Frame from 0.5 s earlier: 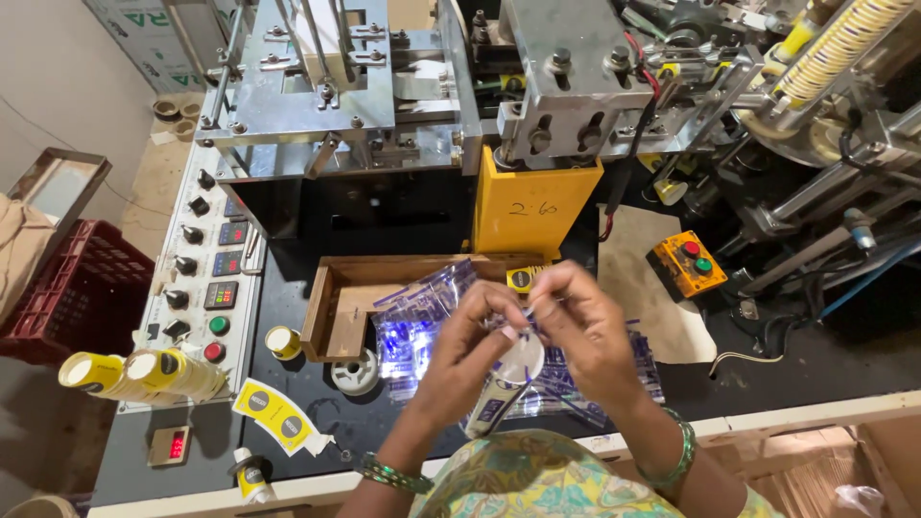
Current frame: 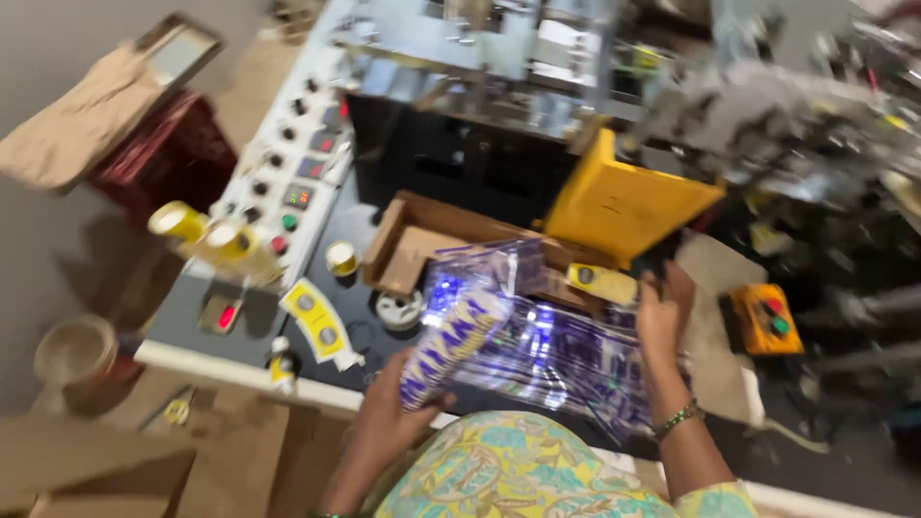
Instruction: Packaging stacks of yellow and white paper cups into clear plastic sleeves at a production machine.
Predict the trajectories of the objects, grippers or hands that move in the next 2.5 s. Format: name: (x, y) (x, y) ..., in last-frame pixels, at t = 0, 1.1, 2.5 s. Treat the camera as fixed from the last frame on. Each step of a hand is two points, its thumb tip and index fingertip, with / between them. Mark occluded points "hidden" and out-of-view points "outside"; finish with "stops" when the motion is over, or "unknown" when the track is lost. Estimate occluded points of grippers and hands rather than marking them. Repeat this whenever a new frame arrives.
plastic sleeve filled with paper cups: (452, 342) outside hidden
empty clear plastic sleeve with blue print: hidden (512, 270) (560, 343)
left hand: (454, 402)/(425, 356) outside (541, 360)/(535, 366)
right hand: (646, 276)/(666, 267) (536, 280)/(541, 265) (579, 354)/(588, 316)

